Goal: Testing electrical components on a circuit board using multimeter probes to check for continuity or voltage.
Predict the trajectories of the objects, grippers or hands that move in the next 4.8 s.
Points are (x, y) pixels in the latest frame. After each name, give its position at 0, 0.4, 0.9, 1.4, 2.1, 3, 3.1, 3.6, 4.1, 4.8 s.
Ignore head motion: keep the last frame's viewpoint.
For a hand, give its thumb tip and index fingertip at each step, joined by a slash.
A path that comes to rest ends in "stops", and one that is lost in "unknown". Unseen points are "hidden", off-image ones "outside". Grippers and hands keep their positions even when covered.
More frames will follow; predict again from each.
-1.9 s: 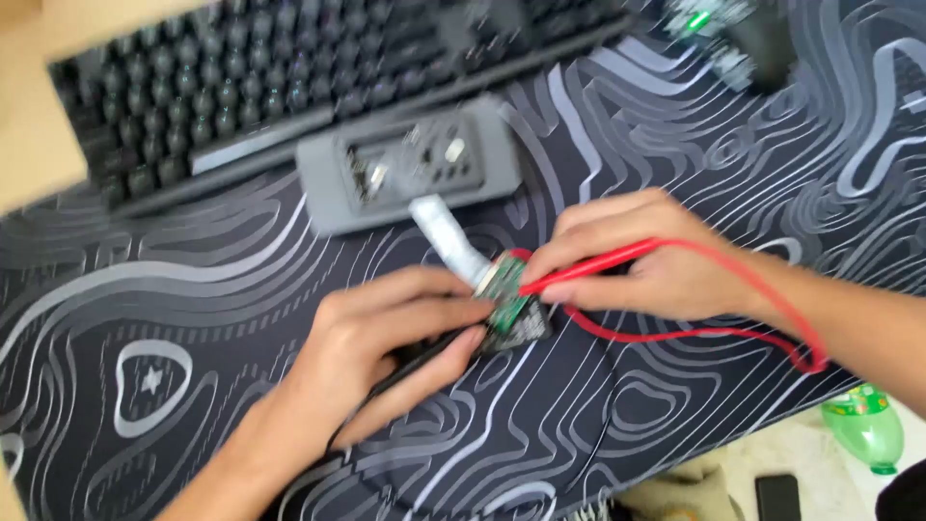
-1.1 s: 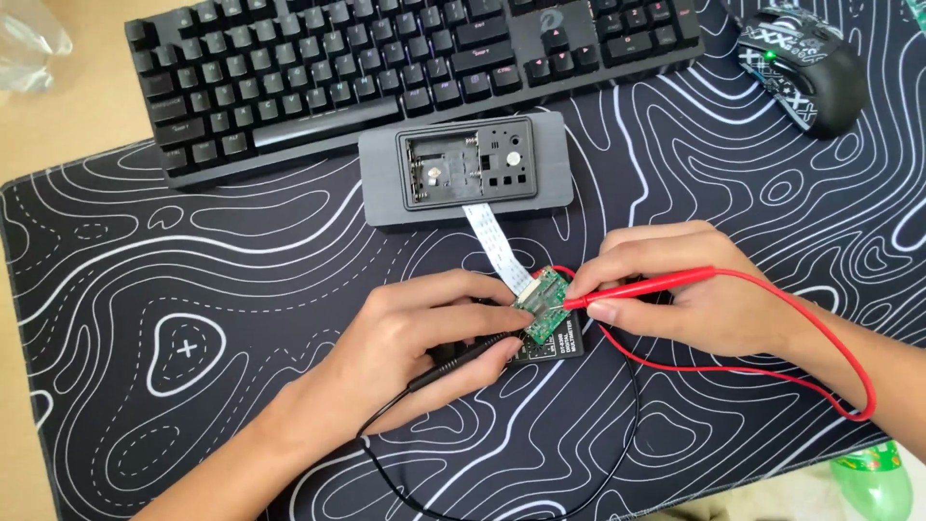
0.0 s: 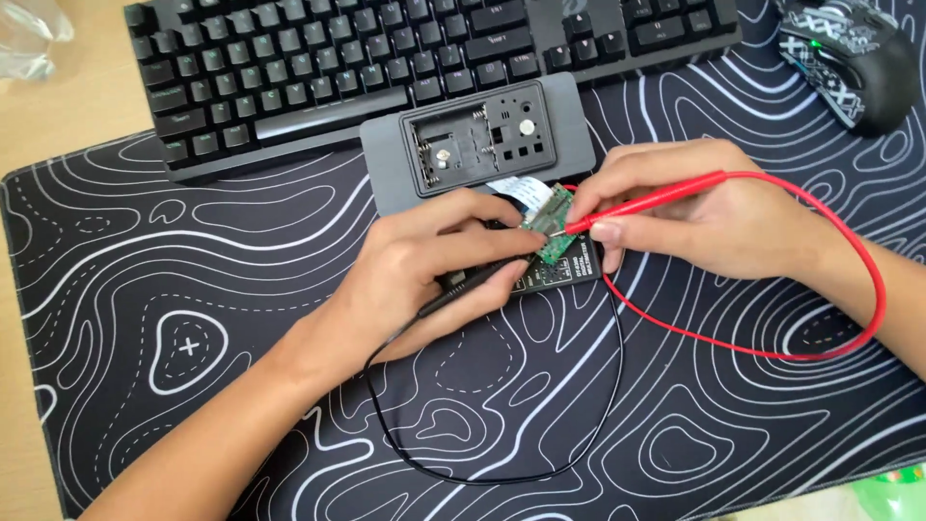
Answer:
red multimeter probe: (644, 203) (634, 199) (637, 237) (643, 275) (631, 307) (642, 292) (640, 293) (664, 291) (649, 294) (663, 285)
black multimeter probe: (464, 287) (455, 275) (458, 315) (453, 352) (446, 363) (451, 354) stops
small green circuit board: (553, 226) (549, 229) (551, 261) (547, 295) (536, 307) (545, 308) stops
black digital multimeter: (532, 266) (529, 266) (531, 291) (526, 320) (513, 333) stops
left hand: (520, 269)/(542, 246) (508, 260)/(533, 235) (518, 299)/(536, 273) (507, 336)/(530, 316) (500, 343)/(522, 322) (505, 340)/(531, 309) (512, 343)/(535, 312) stops
right hand: (597, 235)/(569, 223) (585, 228)/(565, 219) (587, 266)/(565, 252) (590, 296)/(568, 284) (580, 325)/(558, 308) (581, 312)/(566, 297) (581, 313)/(565, 297) (599, 301)/(589, 285) (594, 311)/(579, 285) (602, 301)/(590, 283)

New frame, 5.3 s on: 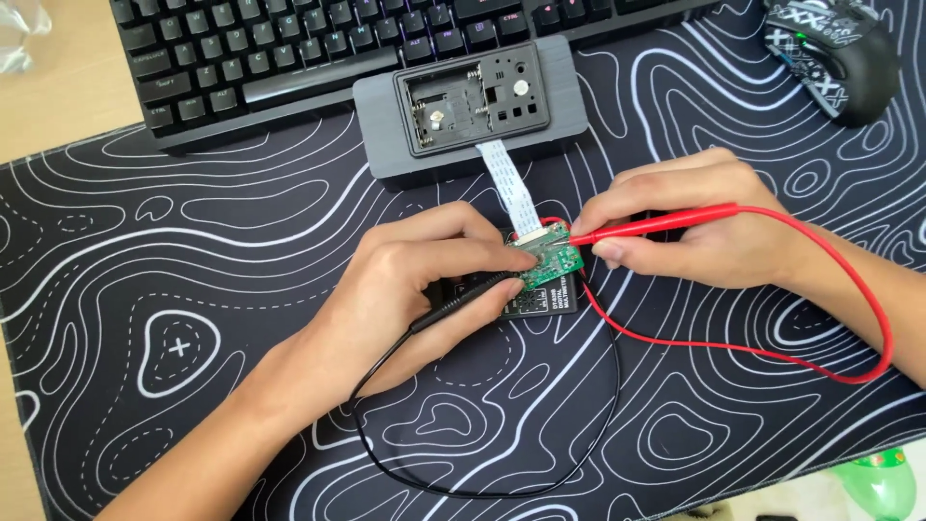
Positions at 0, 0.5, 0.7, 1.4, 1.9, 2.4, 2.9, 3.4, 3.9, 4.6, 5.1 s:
red multimeter probe: (654, 224) (651, 219) (656, 213) (646, 207) (651, 205) (649, 199) (649, 202) (652, 210) stops
right hand: (594, 250)/(579, 233) (599, 245)/(577, 230) (605, 242)/(587, 226) (600, 237)/(578, 220) (601, 237)/(578, 223) (601, 231)/(578, 217) (603, 235)/(576, 219) (606, 240)/(574, 221) (605, 250)/(575, 227) (604, 242)/(575, 224) (609, 243)/(592, 210)

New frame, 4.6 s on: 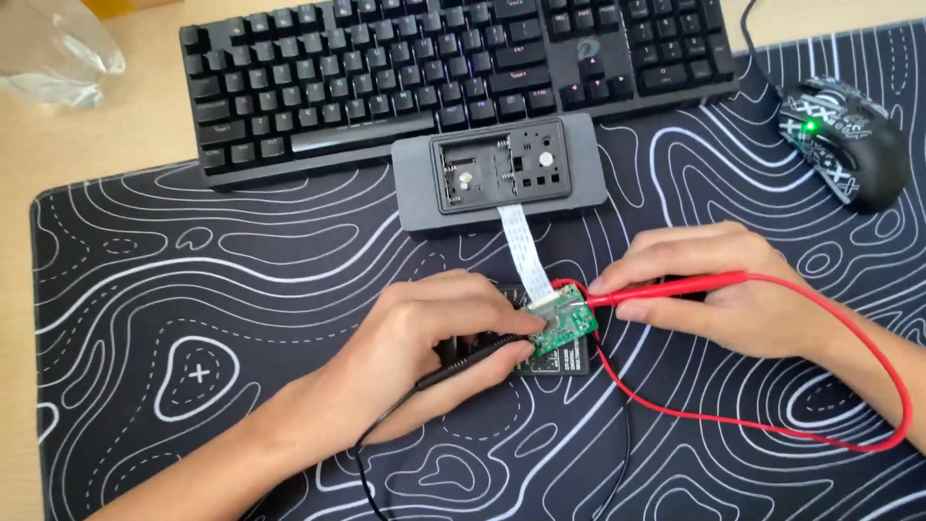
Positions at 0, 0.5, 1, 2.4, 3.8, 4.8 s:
right hand: (619, 314)/(592, 294) (623, 314)/(608, 280) (637, 315)/(618, 289) (618, 318)/(610, 290) stops

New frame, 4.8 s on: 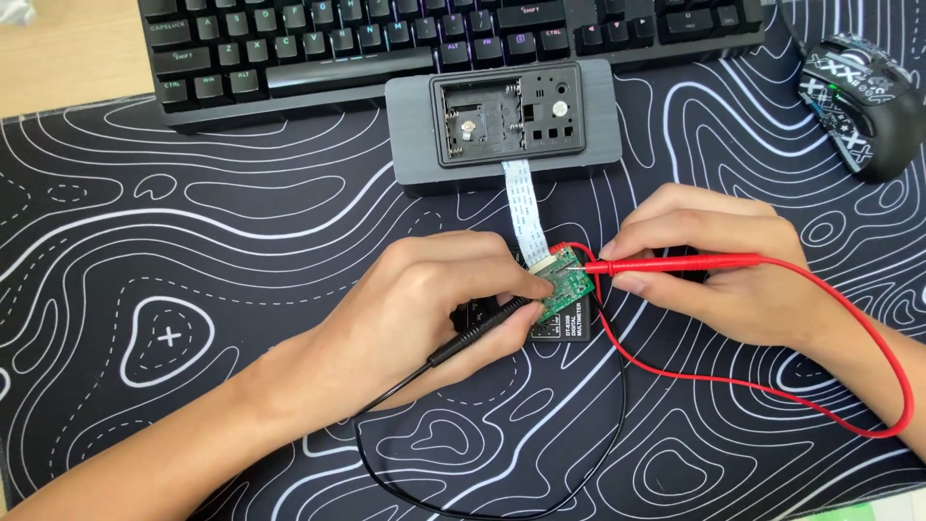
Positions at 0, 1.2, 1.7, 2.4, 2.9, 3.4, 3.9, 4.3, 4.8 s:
left hand: (539, 310)/(556, 297) (538, 312)/(554, 295) (536, 311)/(557, 295) (535, 314)/(544, 287) (534, 311)/(536, 305) stops

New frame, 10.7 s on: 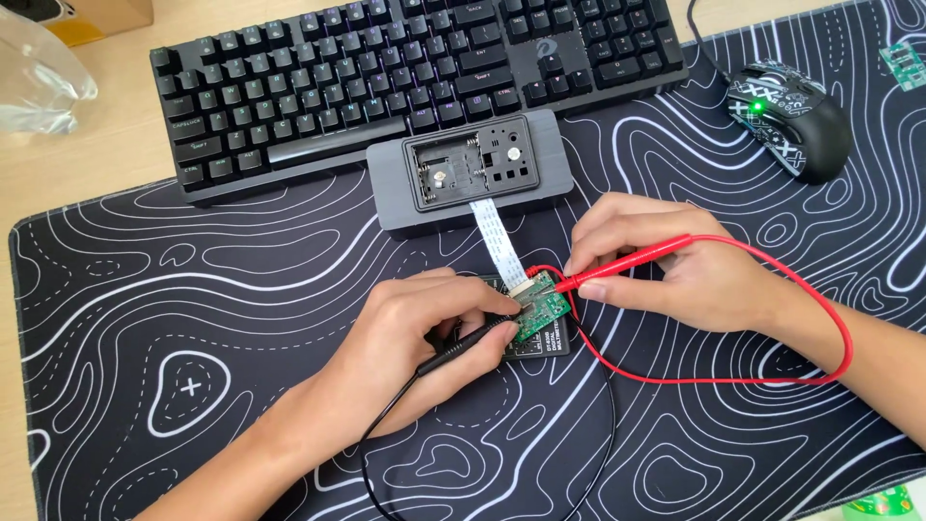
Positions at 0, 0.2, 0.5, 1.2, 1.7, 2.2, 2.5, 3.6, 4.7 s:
red multimeter probe: (624, 263) (623, 262) (628, 260) (628, 260) (625, 261) (624, 262) (625, 260) (631, 265) (631, 285)

